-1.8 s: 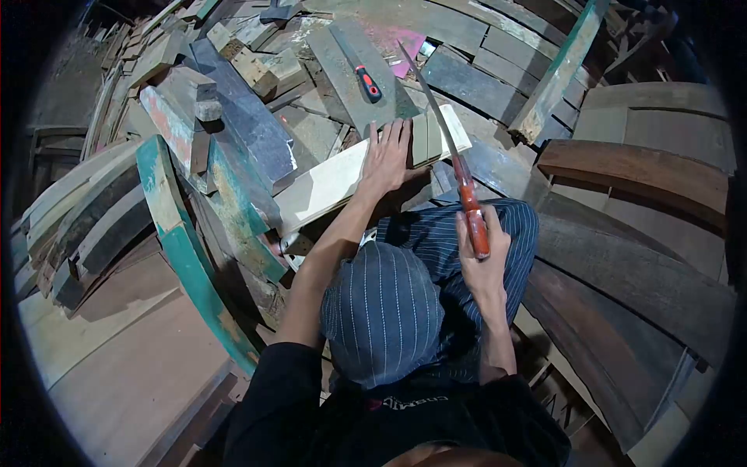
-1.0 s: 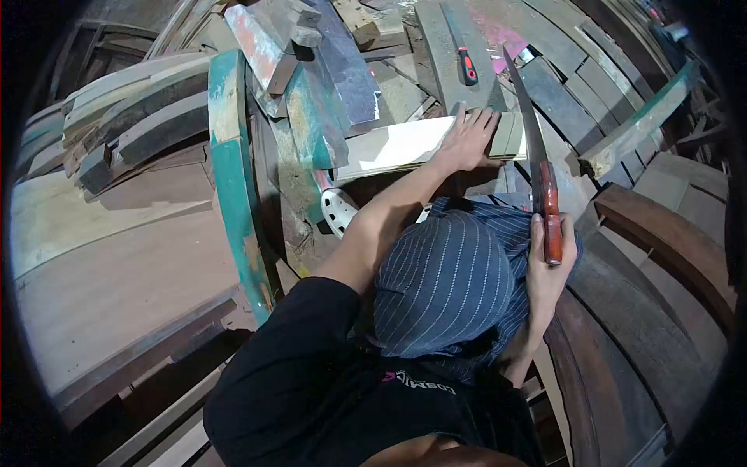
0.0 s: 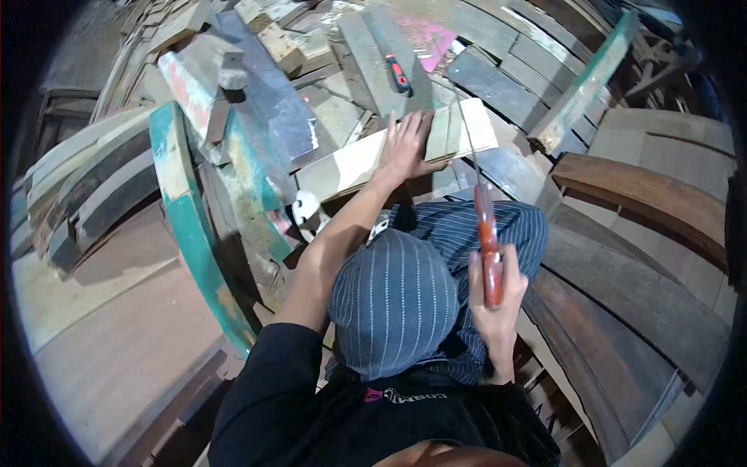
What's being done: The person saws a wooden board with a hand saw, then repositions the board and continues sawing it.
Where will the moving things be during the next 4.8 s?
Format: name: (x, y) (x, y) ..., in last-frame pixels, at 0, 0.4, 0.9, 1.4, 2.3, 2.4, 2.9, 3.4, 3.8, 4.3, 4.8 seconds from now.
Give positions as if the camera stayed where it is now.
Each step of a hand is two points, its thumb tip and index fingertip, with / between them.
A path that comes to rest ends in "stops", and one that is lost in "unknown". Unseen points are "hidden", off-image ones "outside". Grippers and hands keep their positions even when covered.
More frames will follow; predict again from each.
hand saw with reddish wooden handle: (480, 184) (485, 193) (480, 207) (461, 122) (453, 127) (455, 129) (473, 181) (456, 129) (469, 175) (472, 190) (457, 166)
left hand: (446, 166)/(430, 109) (444, 165)/(431, 111) (444, 165)/(431, 112) (445, 167)/(430, 111) (437, 166)/(415, 121) (438, 167)/(415, 121) (438, 167)/(414, 120) (428, 174)/(411, 119) (429, 173)/(413, 122) (433, 170)/(416, 116) (434, 170)/(417, 118)
right hand: (473, 255)/(487, 260) (479, 272)/(492, 270) (470, 296)/(483, 290) (457, 188)/(471, 182) (455, 216)/(473, 204) (454, 219)/(471, 207) (477, 273)/(492, 266) (464, 205)/(479, 195) (473, 242)/(484, 235) (477, 279)/(490, 276) (457, 249)/(473, 235)

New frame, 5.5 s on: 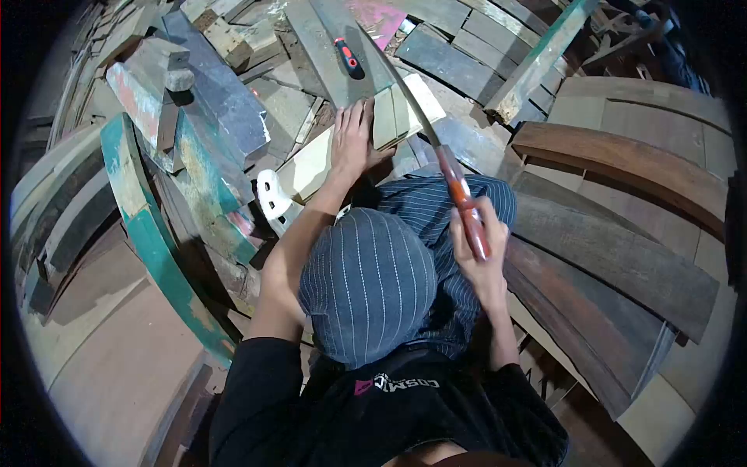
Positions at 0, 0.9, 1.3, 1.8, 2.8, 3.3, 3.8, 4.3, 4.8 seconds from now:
hand saw with reddish wooden handle: (433, 138) (421, 151) (431, 154) (443, 193) (433, 167) (413, 124) (419, 127) (448, 209) (438, 196)
right hand: (449, 216)/(462, 212) (439, 243)/(448, 239) (442, 224)/(452, 225) (453, 277)/(461, 273) (442, 247)/(452, 236) (424, 198)/(434, 197) (429, 213)/(440, 202) (452, 292)/(460, 279) (446, 297)/(454, 282)

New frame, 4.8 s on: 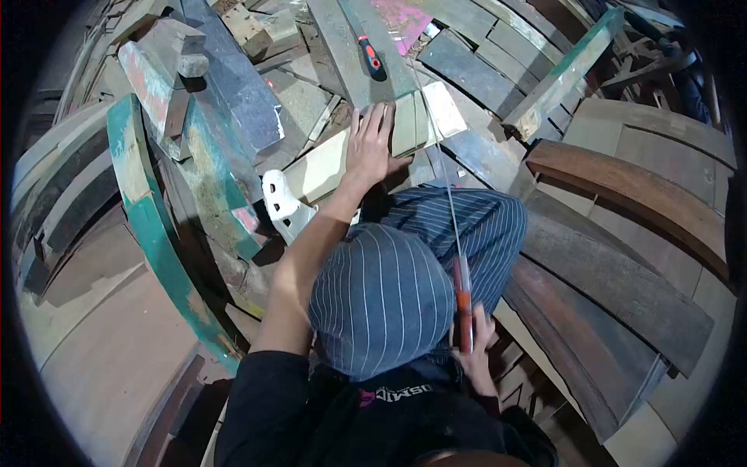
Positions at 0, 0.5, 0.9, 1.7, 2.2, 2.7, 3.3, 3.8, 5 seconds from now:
hand saw with reddish wooden handle: (452, 210) (446, 157) (453, 192) (429, 118) (457, 216) (454, 211) (432, 149) (470, 240) (466, 177)
right hand: (451, 313)/(460, 298) (451, 244)/(461, 230) (449, 270)/(460, 257) (436, 194)/(445, 183) (456, 308)/(466, 293) (454, 306)/(463, 295) (435, 238)/(447, 232) (472, 334)/(488, 325) (483, 282)/(497, 277)

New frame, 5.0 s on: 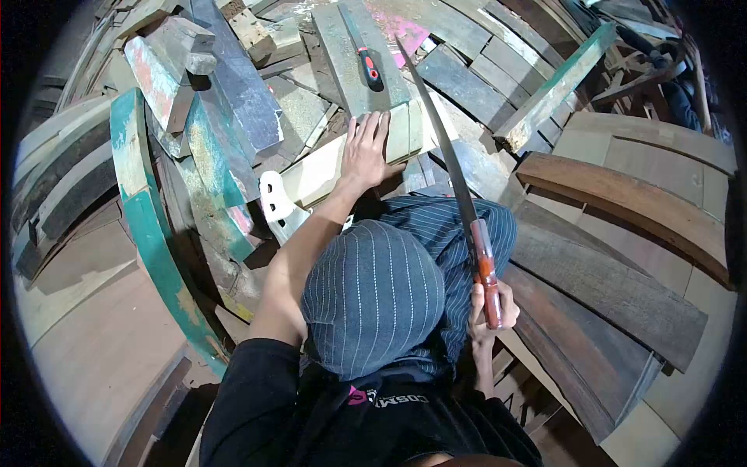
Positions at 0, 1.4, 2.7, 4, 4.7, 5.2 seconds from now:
hand saw with reddish wooden handle: (458, 182) (449, 206) (444, 184) (446, 231) (447, 211) (437, 145)
right hand: (474, 283)/(487, 278) (452, 309)/(468, 310) (441, 252)/(458, 251) (445, 323)/(460, 322) (451, 312)/(464, 307) (434, 220)/(448, 217)

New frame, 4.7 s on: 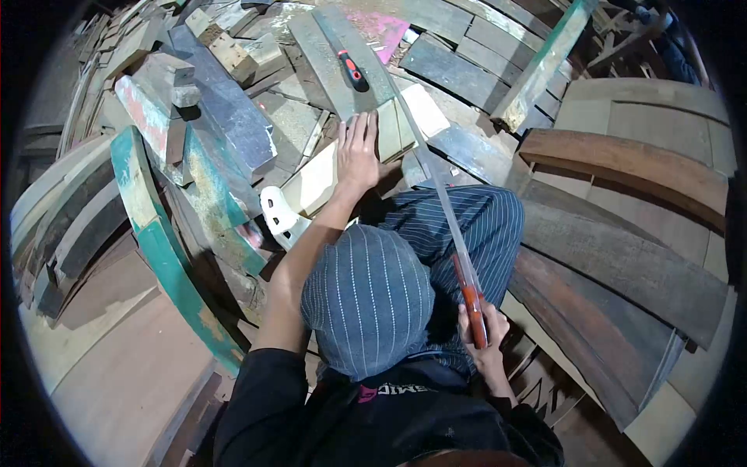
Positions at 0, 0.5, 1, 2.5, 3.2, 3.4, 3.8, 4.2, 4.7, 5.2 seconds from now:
hand saw with reddish wooden handle: (445, 203) (420, 138) (454, 196) (423, 150) (431, 158) (410, 117) (433, 175) (433, 177) (431, 176) (412, 132)
right hand: (460, 305)/(472, 299) (429, 215)/(443, 210) (478, 308)/(492, 301) (444, 247)/(458, 242) (448, 252)/(461, 246) (431, 191)/(443, 191) (455, 259)/(468, 259) (458, 264)/(470, 264) (447, 266)/(458, 269) (426, 216)/(438, 212)

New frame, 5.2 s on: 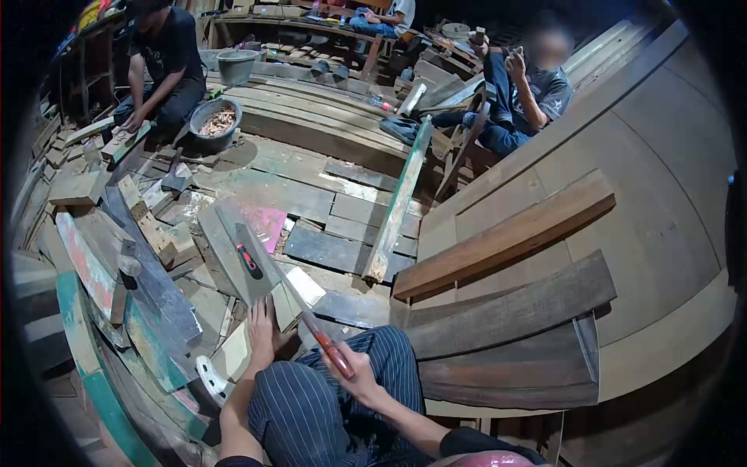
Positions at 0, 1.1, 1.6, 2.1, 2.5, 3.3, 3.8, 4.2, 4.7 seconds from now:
hand saw with reddish wooden handle: (298, 301) (332, 345) (340, 356) (325, 339) (326, 349) (308, 311) (326, 343) (327, 353) (317, 321)
left hand: (293, 332)/(268, 294) (295, 329)/(268, 297) (300, 342)/(280, 306) stops
right hand: (323, 357)/(331, 353) (358, 398)/(368, 393) (367, 412)/(374, 406) (355, 417)/(359, 410) (344, 421)/(354, 416) (324, 373)/(334, 368) (352, 413)/(359, 403) (347, 429)/(353, 418) (334, 372)/(340, 367)

